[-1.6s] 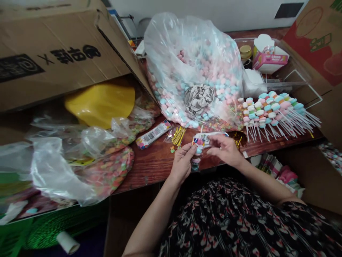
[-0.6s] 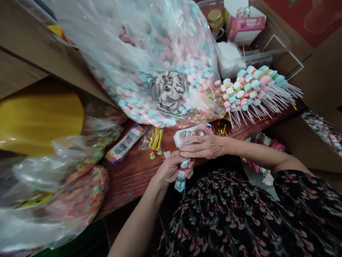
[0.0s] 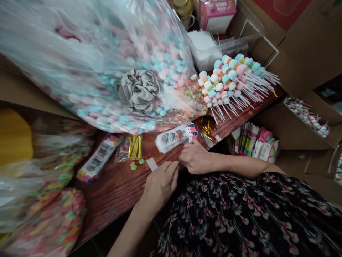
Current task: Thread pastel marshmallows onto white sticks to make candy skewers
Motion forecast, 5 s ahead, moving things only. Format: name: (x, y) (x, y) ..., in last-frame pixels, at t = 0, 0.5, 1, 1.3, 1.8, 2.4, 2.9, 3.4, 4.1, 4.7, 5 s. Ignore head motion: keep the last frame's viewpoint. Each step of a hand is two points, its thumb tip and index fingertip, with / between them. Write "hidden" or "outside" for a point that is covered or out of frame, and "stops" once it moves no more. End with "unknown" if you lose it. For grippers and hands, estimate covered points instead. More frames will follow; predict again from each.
wrapped marshmallow skewer: (180, 167) (179, 157) (180, 153) (174, 158) (179, 156) (179, 143) (172, 144) (177, 142) (166, 179) (158, 158) (130, 152)
gold twist tie: hidden hidden hidden hidden (202, 127) (183, 135) (175, 135) (178, 137) hidden hidden hidden
left hand: (178, 170)/(181, 167) (183, 149)/(183, 147) (185, 143)/(184, 142) (179, 148)/(179, 147) (185, 147)/(184, 146) (181, 138)/(185, 135) (173, 136)/(177, 135) (176, 136)/(179, 140) (178, 178)/(180, 174) (159, 172)/(159, 165) (141, 147)/(144, 130)
right hand: (181, 164)/(185, 164) (206, 134)/(206, 135) (204, 125)/(203, 129) (207, 135)/(206, 135) (204, 128)/(203, 131) (185, 135)/(175, 139) (179, 136)/(170, 122) (176, 139)/(181, 139) (186, 170)/(181, 172) (178, 155)/(180, 156) (157, 155)/(162, 159)

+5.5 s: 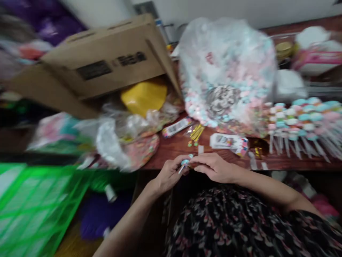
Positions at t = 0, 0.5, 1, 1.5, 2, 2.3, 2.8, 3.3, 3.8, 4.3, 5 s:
wrapped marshmallow skewer: (186, 163) (164, 204) hidden hidden hidden hidden hidden hidden hidden hidden hidden
marshmallow skewer: hidden hidden hidden hidden (263, 150) (256, 151) (265, 144) (252, 140) (251, 145) (250, 143) (255, 141)
left hand: (187, 169)/(189, 165) (163, 194)/(160, 197) (223, 143)/(227, 141) (227, 140)/(227, 140) (227, 141)/(228, 141) (226, 142)/(227, 143) (226, 141)/(229, 142) (227, 142)/(228, 143) (227, 142)/(229, 144) stops
right hand: (194, 171)/(187, 168) (229, 160)/(225, 160) (277, 147)/(270, 145) (276, 133)/(274, 132) (278, 156)/(269, 158) (264, 154)/(258, 159) (291, 149)/(282, 148) (273, 150)/(266, 148) (269, 153)/(263, 154) (272, 149)/(264, 148) (279, 140)/(272, 141)

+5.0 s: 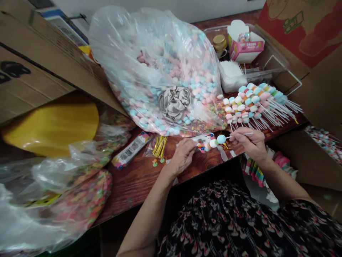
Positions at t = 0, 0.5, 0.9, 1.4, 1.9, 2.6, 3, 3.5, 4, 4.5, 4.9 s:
marshmallow skewer: (217, 142) (219, 143) (219, 146) (216, 150) (212, 151) (209, 161) (206, 157) (201, 160) (200, 162) (195, 170) (185, 179)
printed clear candy wrapper: (197, 147) (199, 147) (205, 157) (206, 161) (207, 165) (202, 173) (202, 164) (200, 162) (199, 166) (194, 175) (184, 183)
left hand: (196, 148)/(200, 149) (199, 147)/(202, 149) (214, 161)/(213, 154) (216, 168)/(210, 162) (223, 168)/(216, 156) (212, 193)/(215, 174) (211, 167)/(206, 165) (217, 170)/(208, 166) (200, 157)/(203, 160) (198, 158)/(202, 161) (191, 166)/(189, 173)
right hand: (236, 135)/(231, 137) (240, 140)/(234, 142) (238, 133)/(234, 135) (226, 128)/(224, 134) (217, 132)/(218, 138) (221, 142)/(217, 147) (214, 140)/(212, 147) (203, 151)/(206, 157) (199, 149)/(203, 156) (195, 156)/(200, 160) (192, 159)/(188, 153)

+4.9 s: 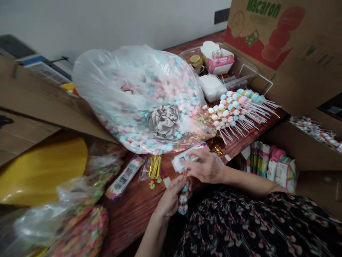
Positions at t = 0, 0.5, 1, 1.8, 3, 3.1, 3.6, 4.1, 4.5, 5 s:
marshmallow skewer: (184, 195) (196, 182) (199, 168) (194, 171) (197, 170) (197, 171) (193, 170) (196, 168) (199, 165) (200, 164)
printed clear candy wrapper: (183, 200) (195, 183) (199, 171) (193, 174) (197, 174) (196, 174) (193, 173) (196, 171) (199, 167) (200, 165)
gold twist tie: hidden hidden hidden (217, 148) (199, 159) (197, 160) (200, 161) (199, 157) (201, 158) (201, 160)
left hand: (188, 180)/(188, 188) (200, 184)/(201, 184) (205, 160)/(203, 162) (201, 157)/(201, 159) (201, 164)/(202, 165) (201, 164)/(203, 165) (196, 160)/(197, 162) (198, 159)/(199, 161) (202, 160)/(203, 165) (201, 163)/(203, 167)
right hand: (188, 173)/(183, 168) (200, 178)/(203, 179) (220, 152)/(221, 155) (220, 149)/(218, 152) (205, 162)/(202, 166) (205, 163)/(202, 168) (208, 165)/(203, 164) (204, 160)/(201, 160) (205, 158)/(203, 162) (201, 163)/(204, 165)

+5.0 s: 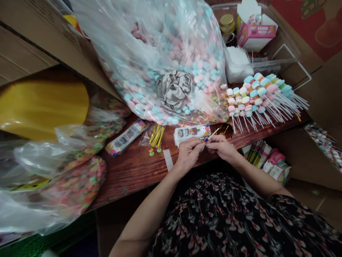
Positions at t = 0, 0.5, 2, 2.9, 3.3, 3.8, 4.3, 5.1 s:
marshmallow skewer: (204, 145) (197, 167) (187, 162) hidden hidden hidden hidden hidden
marshmallow skewer: hidden hidden hidden hidden hidden hidden (252, 104) (224, 127)
printed clear candy wrapper: (203, 146) (195, 168) (188, 167) hidden hidden hidden hidden hidden
left hand: (205, 144)/(206, 149) (207, 164)/(205, 166) (186, 153)/(186, 137) (157, 181)/(158, 177) (194, 135)/(195, 134) (194, 134)/(195, 135) (195, 135)/(196, 136) (192, 137)/(194, 136)
right hand: (205, 144)/(207, 147) (212, 165)/(209, 164) (187, 152)/(188, 155) (175, 159)/(174, 158) (229, 134)/(227, 135) (275, 95)/(276, 95) (265, 113)/(263, 113) (240, 133)/(237, 133)

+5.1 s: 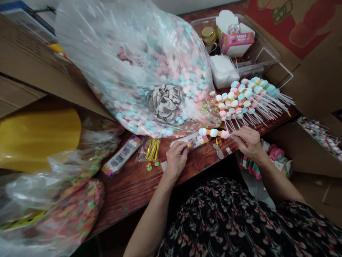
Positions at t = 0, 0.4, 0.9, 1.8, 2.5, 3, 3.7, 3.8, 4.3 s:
marshmallow skewer: (217, 133) (215, 136) (215, 140) (206, 145) (202, 158) (201, 155) (200, 159) (200, 160) (196, 159)
printed clear candy wrapper: (190, 144) (190, 146) (190, 147) (193, 147) (198, 159) (194, 158) (198, 160) (196, 160) (195, 160)
left hand: (188, 147)/(190, 145) (188, 146)/(190, 148) (189, 145)/(189, 149) (193, 149)/(197, 142) (215, 162)/(207, 157) (200, 159)/(197, 160) (203, 163)/(199, 164) (199, 163)/(196, 163) (207, 161)/(201, 160)
right hand: (233, 137)/(230, 137) (232, 137)/(229, 138) (232, 138)/(229, 139) (224, 143)/(220, 145) (208, 162)/(207, 158) (215, 151)/(215, 154) (210, 159)/(209, 160) (211, 161)/(210, 161) (205, 152)/(204, 153)

